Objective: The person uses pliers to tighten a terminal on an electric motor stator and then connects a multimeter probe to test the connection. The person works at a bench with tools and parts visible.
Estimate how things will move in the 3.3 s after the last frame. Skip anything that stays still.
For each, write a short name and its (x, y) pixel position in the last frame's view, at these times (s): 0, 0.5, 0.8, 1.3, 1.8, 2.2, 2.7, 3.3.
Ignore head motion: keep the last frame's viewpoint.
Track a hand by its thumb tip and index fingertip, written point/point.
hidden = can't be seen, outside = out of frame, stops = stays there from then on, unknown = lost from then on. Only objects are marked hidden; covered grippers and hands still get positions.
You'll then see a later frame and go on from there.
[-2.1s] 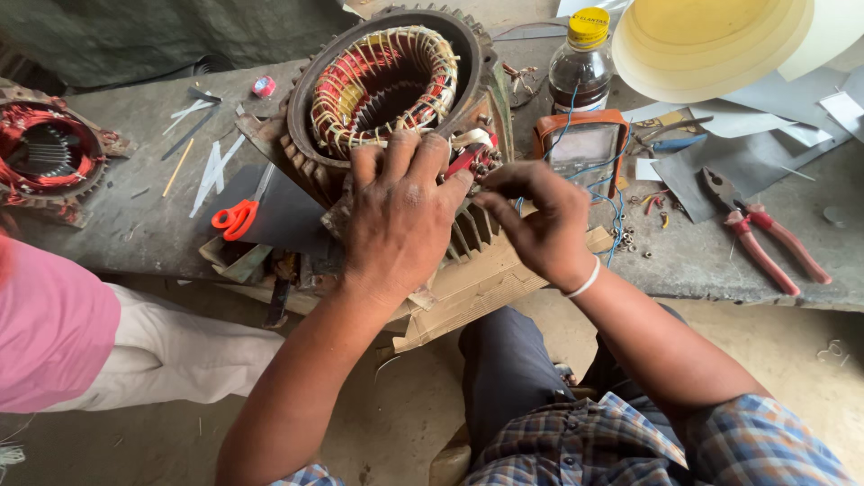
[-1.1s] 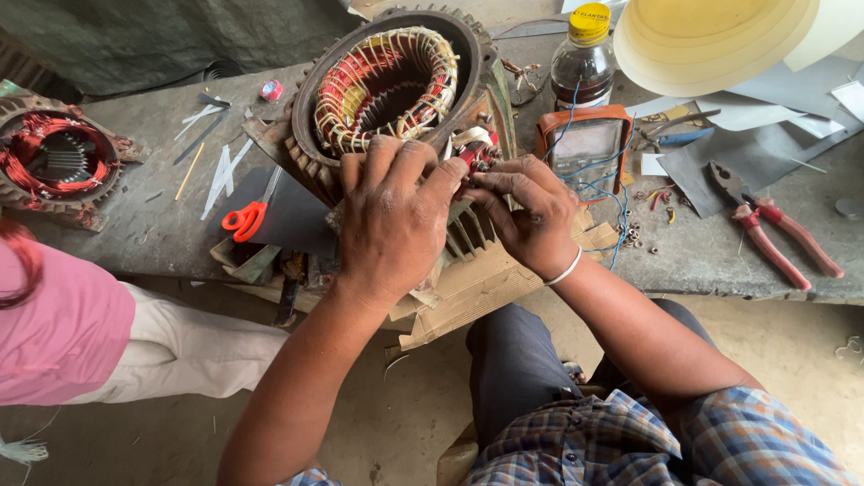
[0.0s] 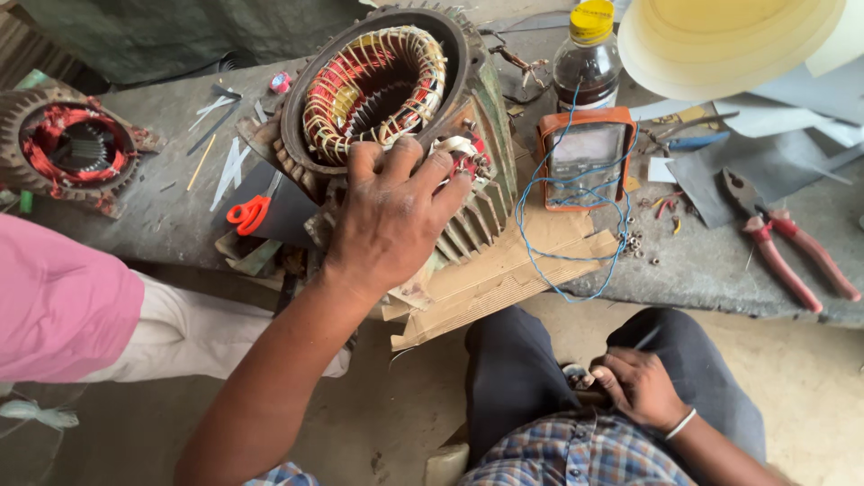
left hand: (445, 193)/(460, 179) (443, 209)/(447, 205) (438, 211)/(452, 203) (438, 204)/(443, 195) (446, 202)/(457, 169) (426, 194)/(451, 184) (460, 205)/(458, 197) (463, 203)/(469, 190)
right hand: (582, 365)/(587, 361) (551, 377)/(558, 379) (543, 378)/(552, 382) (544, 381)/(549, 376) (552, 378)/(560, 381) (551, 380)/(560, 374) (555, 374)/(563, 371) (587, 369)/(593, 368)

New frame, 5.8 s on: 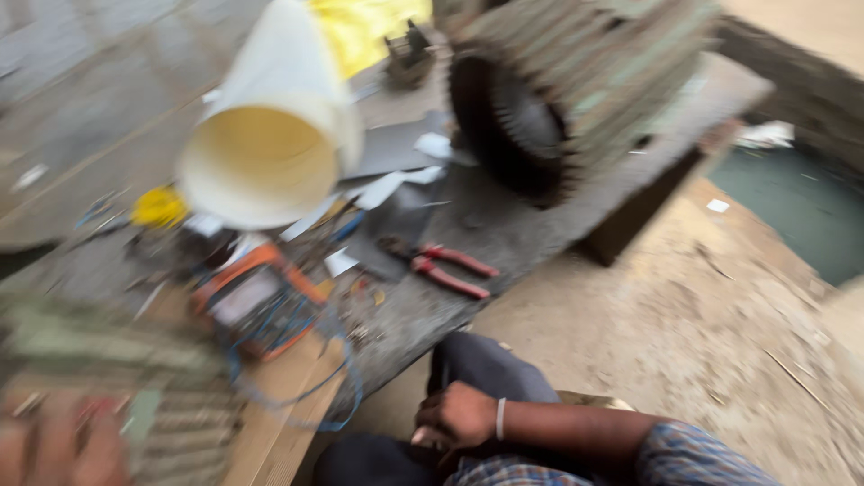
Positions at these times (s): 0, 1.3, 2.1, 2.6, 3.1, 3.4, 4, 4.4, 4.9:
red-handled pliers: (429, 261) (426, 256) (413, 301) (402, 310) (405, 307) (386, 327) (387, 336) (397, 329) (424, 310)
right hand: (419, 441)/(424, 430) (420, 317)/(400, 317) (414, 364)/(400, 366) (403, 376)/(393, 383) (392, 395)/(378, 367) (370, 430)/(355, 399) (375, 437)/(361, 406) (396, 416)/(381, 401) (439, 382)/(422, 376)

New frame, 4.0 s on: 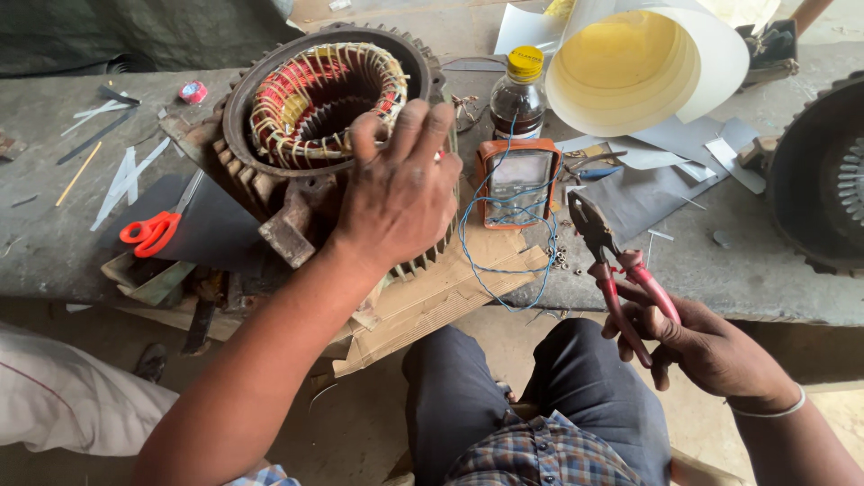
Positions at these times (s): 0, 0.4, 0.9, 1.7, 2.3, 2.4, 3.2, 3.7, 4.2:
red-handled pliers: (617, 270) (623, 273) (648, 275) (640, 278) (609, 281) (601, 273) (479, 246) (474, 248) (482, 261)
left hand: (448, 178)/(442, 166) (436, 189)/(428, 181) (442, 194)/(440, 174) (417, 203)/(428, 176) (415, 210)/(421, 182) (415, 214)/(424, 184) (422, 236)/(445, 231) (417, 237)/(440, 227) (431, 255)/(457, 234)
right hand: (658, 317)/(607, 297) (660, 320)/(614, 307) (684, 327)/(642, 317) (678, 330)/(634, 310) (643, 338)/(608, 302) (629, 334)/(601, 295) (532, 297)/(509, 227) (527, 289)/(491, 227) (502, 321)/(486, 263)

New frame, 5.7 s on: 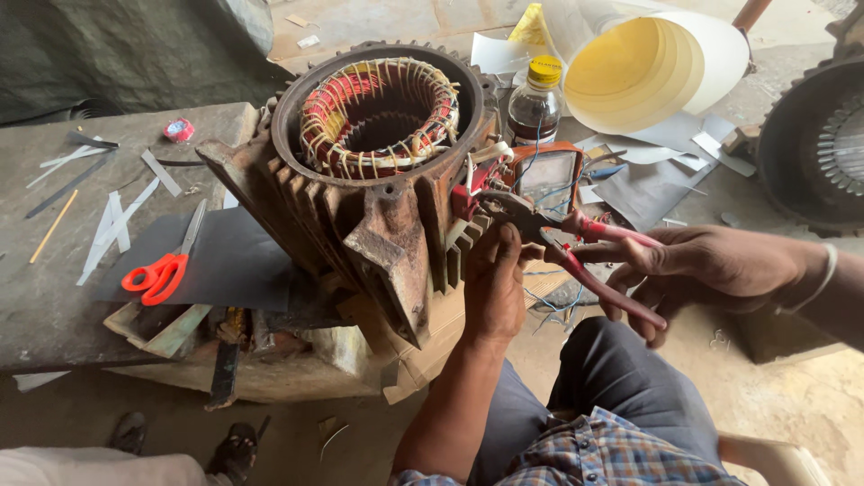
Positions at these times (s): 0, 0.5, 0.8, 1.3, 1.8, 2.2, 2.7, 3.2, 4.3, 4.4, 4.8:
left hand: (507, 231)/(524, 241) (518, 224)/(541, 202) (504, 219)/(523, 188) (504, 221)/(523, 195) (506, 227)/(524, 214) (507, 223)/(523, 188) (502, 241)/(522, 212) (506, 223)/(524, 185) (507, 223)/(531, 185) (508, 223)/(530, 185) (506, 242)/(523, 204)
right hand: (631, 267)/(583, 230) (605, 295)/(593, 234) (591, 286)/(590, 212) (596, 281)/(590, 211) (613, 287)/(586, 240) (595, 303)/(572, 232) (612, 275)/(582, 253) (588, 295)/(601, 206) (581, 290)/(601, 206) (589, 284)/(579, 219) (613, 278)/(581, 263)

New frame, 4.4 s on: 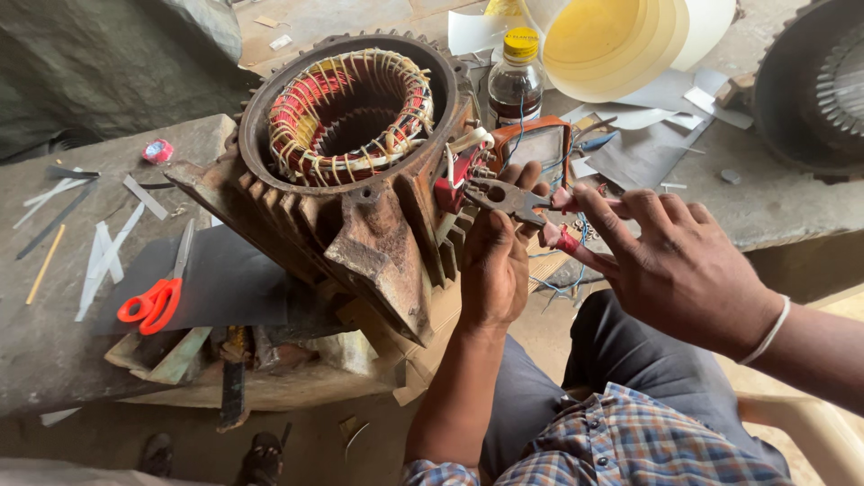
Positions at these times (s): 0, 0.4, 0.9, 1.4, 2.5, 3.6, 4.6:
left hand: (495, 213)/(514, 170) (495, 234)/(509, 191) (505, 216)/(519, 171) (503, 217)/(517, 173) (489, 224)/(506, 206) (491, 215)/(511, 172) (492, 220)/(510, 173)
right hand: (586, 268)/(569, 202) (611, 258)/(577, 245) (597, 277)/(594, 173) (590, 284)/(598, 181) (607, 255)/(578, 242) (586, 289)/(590, 189) (601, 262)/(580, 204)

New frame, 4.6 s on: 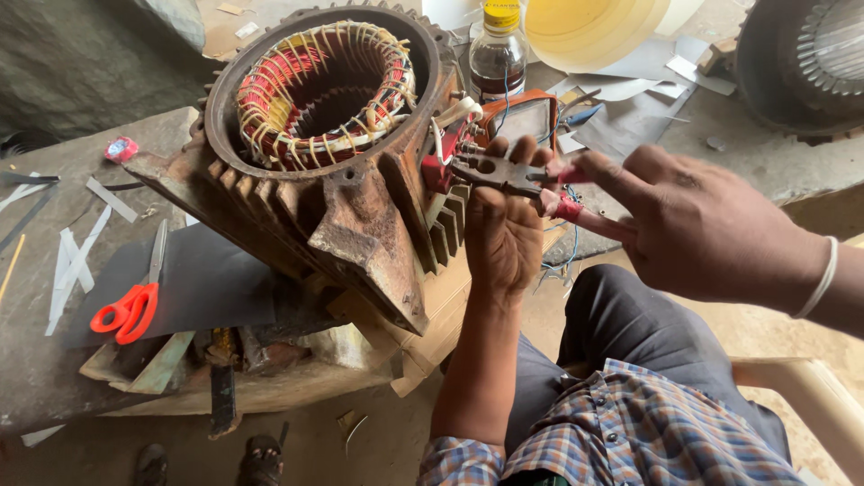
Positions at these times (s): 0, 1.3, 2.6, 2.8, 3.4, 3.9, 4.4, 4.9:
red-handled pliers: (558, 189) (556, 189) (553, 198) (557, 195) (589, 165) (575, 163) (562, 169) (569, 161)
left hand: (486, 196)/(502, 145) (486, 190)/(495, 145) (477, 187)/(489, 162) (482, 181)/(489, 161) (523, 170)/(525, 131) (501, 171)/(509, 125) (521, 135)/(550, 127) (515, 125)/(537, 107)
right hand: (602, 233)/(577, 173) (600, 258)/(599, 143) (622, 264)/(578, 193) (606, 264)/(561, 198) (619, 220)/(621, 130) (611, 209)/(618, 110) (617, 180)/(595, 175) (632, 216)/(614, 149)

